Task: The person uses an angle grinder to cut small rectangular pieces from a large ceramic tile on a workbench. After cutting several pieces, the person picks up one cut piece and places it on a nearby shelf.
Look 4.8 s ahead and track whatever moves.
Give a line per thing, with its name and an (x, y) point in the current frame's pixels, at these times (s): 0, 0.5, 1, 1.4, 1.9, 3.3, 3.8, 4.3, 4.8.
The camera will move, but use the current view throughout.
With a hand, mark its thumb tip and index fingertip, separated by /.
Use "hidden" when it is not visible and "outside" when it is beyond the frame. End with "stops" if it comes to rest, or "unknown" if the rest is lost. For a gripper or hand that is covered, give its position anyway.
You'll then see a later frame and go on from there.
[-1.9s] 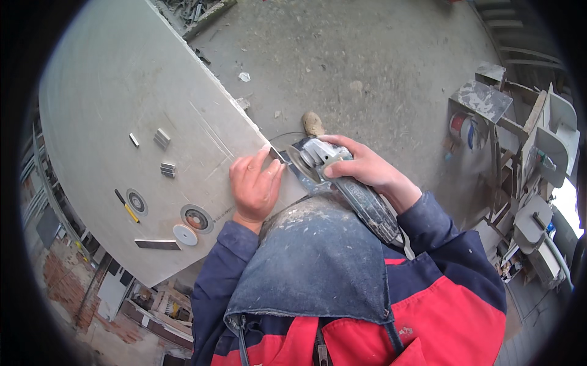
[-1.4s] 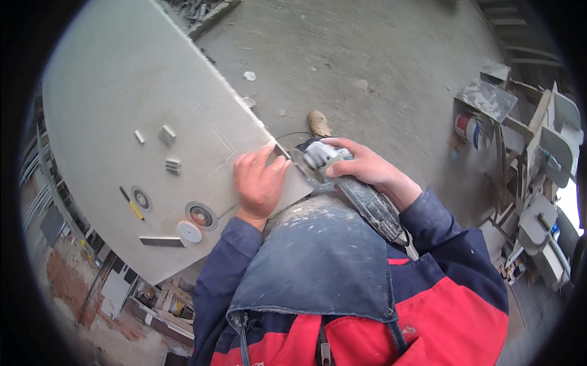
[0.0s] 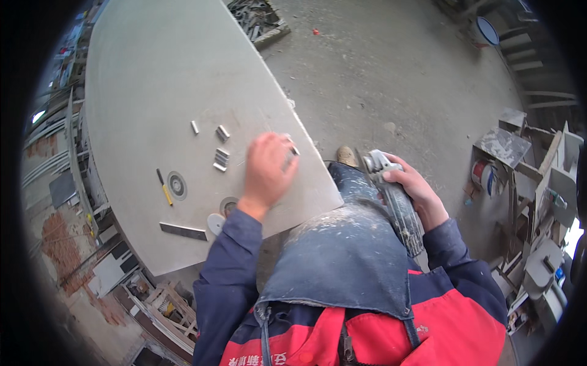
angle grinder: (393, 201) (378, 196) (376, 194) (380, 198) (381, 204) (387, 202) (378, 197) (380, 196) (381, 207)
small dark tile piece: (291, 154) (315, 162) (317, 162) (317, 162) (320, 164) (306, 169) (316, 164) stops
left hand: (288, 155)/(285, 142) (316, 175)/(317, 166) (316, 176)/(318, 168) (316, 175)/(318, 168) (317, 176)/(318, 169) (306, 182)/(306, 172) (317, 177)/(318, 170) stops
right hand: (384, 175)/(376, 157) (362, 175)/(349, 155) (361, 176)/(346, 154) (365, 184)/(347, 162) (364, 186)/(349, 170) (372, 177)/(360, 162) (362, 177)/(347, 157) (363, 180)/(345, 160) (366, 188)/(352, 171)

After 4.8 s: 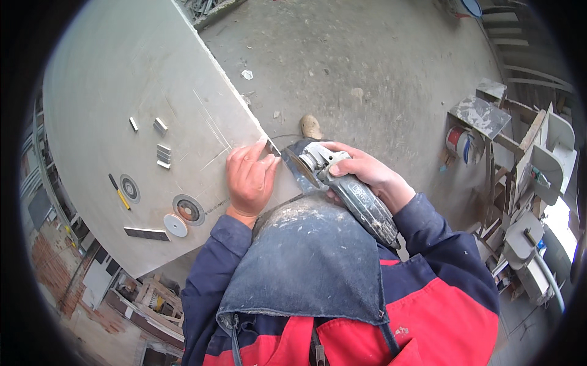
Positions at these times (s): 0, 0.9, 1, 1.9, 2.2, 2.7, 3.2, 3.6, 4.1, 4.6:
angle grinder: (349, 190) (348, 194) (348, 194) (344, 183) (348, 190) (339, 180) (347, 189) (358, 189) (358, 179) (364, 181)
small dark tile piece: (272, 148) (275, 146) (275, 147) (273, 148) (273, 149) (269, 149) (271, 149) (232, 143) (170, 144) (168, 144)
left hand: (275, 159)/(270, 157) (277, 159)/(272, 155) (277, 159)/(272, 156) (278, 161)/(274, 157) (277, 161)/(272, 158) (273, 161)/(270, 159) (273, 162)/(269, 160) (238, 152)/(229, 146) (180, 145)/(166, 133) (173, 125)/(163, 107)
right hand: (329, 171)/(313, 149) (329, 178)/(313, 152) (329, 177)/(313, 151) (322, 164)/(304, 138) (327, 173)/(310, 146) (316, 161)/(298, 137) (324, 173)/(304, 148) (338, 167)/(324, 143) (344, 158)/(329, 131) (352, 157)/(339, 130)

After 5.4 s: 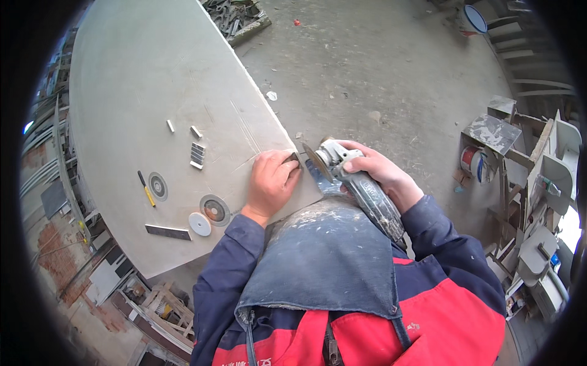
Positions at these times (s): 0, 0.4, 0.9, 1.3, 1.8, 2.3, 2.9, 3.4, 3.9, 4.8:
angle grinder: (360, 188) (362, 191) (366, 199) (365, 202) (365, 204) (363, 201) (360, 196) (358, 191) (371, 191) (365, 201)
left hand: (295, 170)/(294, 163) (301, 172)/(301, 164) (298, 173)/(298, 166) (301, 174)/(300, 167) (301, 175)/(301, 167) (301, 176)/(301, 168) (300, 176)/(301, 169) (298, 176)/(299, 167) (284, 181)/(282, 170) (298, 170)/(297, 162)
right hand: (345, 166)/(330, 147) (343, 171)/(328, 152) (350, 180)/(334, 161) (347, 186)/(333, 165) (347, 185)/(333, 166) (345, 179)/(330, 164) (343, 174)/(328, 159) (342, 168)/(328, 152) (360, 166)/(344, 148) (347, 182)/(333, 162)

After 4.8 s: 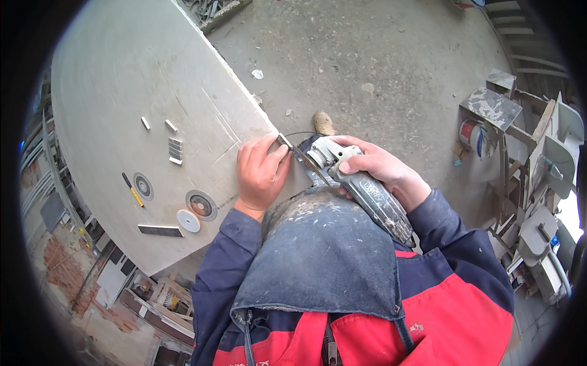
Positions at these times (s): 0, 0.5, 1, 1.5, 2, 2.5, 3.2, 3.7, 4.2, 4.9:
angle grinder: (362, 188) (362, 188) (359, 187) (356, 181) (353, 176) (354, 176) (373, 176) (372, 169) (373, 172) (365, 181)
small dark tile piece: (283, 142) (285, 142) (284, 141) (281, 144) (281, 145) (282, 144) (188, 137) (180, 140) (178, 139) (176, 136)
small dark tile piece: (171, 126) (171, 126) (171, 126) (171, 126) (171, 126) (171, 126) (171, 126) (171, 126) (170, 126) (265, 145)
left hand: (286, 155)/(284, 147) (287, 155)/(286, 147) (288, 155)/(287, 147) (289, 155)/(288, 149) (289, 157)/(289, 149) (289, 156)/(289, 148) (202, 135)/(190, 124) (190, 140)/(180, 131) (180, 126)/(171, 113) (268, 156)/(266, 141)
right hand: (341, 168)/(324, 144) (340, 170)/(324, 146) (338, 166)/(323, 144) (334, 161)/(319, 139) (332, 157)/(316, 136) (332, 156)/(316, 133) (358, 150)/(345, 129) (360, 144)/(345, 121) (360, 143)/(346, 120) (344, 154)/(327, 130)

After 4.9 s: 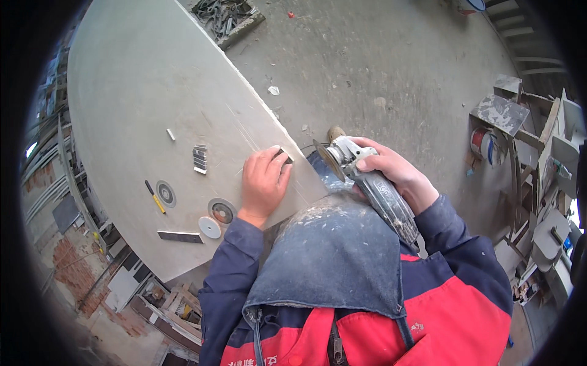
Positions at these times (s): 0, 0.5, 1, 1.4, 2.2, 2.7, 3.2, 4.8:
angle grinder: (376, 188) (371, 194) (370, 195) (372, 195) (365, 184) (371, 192) (385, 186) (372, 192)
small dark tile piece: (284, 156) (297, 156) (298, 156) (299, 156) (301, 156) (301, 157) (288, 153) (299, 155)
left hand: (287, 168)/(285, 154) (300, 169)/(298, 159) (301, 169)/(299, 160) (303, 170)/(301, 162) (306, 172)/(305, 162) (304, 171)/(302, 162) (291, 160)/(290, 157) (304, 165)/(299, 163)
right hand: (356, 164)/(341, 143) (351, 176)/(333, 157) (350, 178)/(334, 159) (350, 177)/(333, 158) (345, 165)/(327, 147) (349, 177)/(335, 159) (370, 163)/(356, 147) (351, 176)/(335, 156)

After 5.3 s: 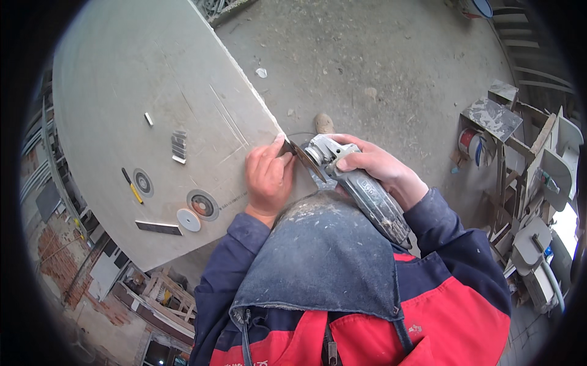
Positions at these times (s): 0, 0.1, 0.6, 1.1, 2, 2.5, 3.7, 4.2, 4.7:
angle grinder: (359, 185) (363, 187) (362, 189) (358, 186) (367, 194) (374, 173) (375, 152) (295, 58) (194, 28)
small dark tile piece: (286, 146) (286, 146) (288, 147) (288, 148) (287, 149) (216, 149) (186, 126) (180, 128) (180, 128)
left hand: (291, 159)/(288, 155) (290, 159)/(287, 153) (291, 160)/(288, 158) (293, 160)/(288, 162) (291, 160)/(285, 162) (233, 154)/(216, 142) (202, 133)/(190, 126) (197, 214)/(176, 216) (283, 272)/(271, 277)
right hand: (340, 164)/(324, 141) (342, 164)/(325, 142) (340, 170)/(324, 147) (337, 166)/(321, 141) (344, 177)/(331, 155) (360, 147)/(344, 122) (361, 122)/(342, 99) (292, 34)/(278, 54) (208, 16)/(203, 36)

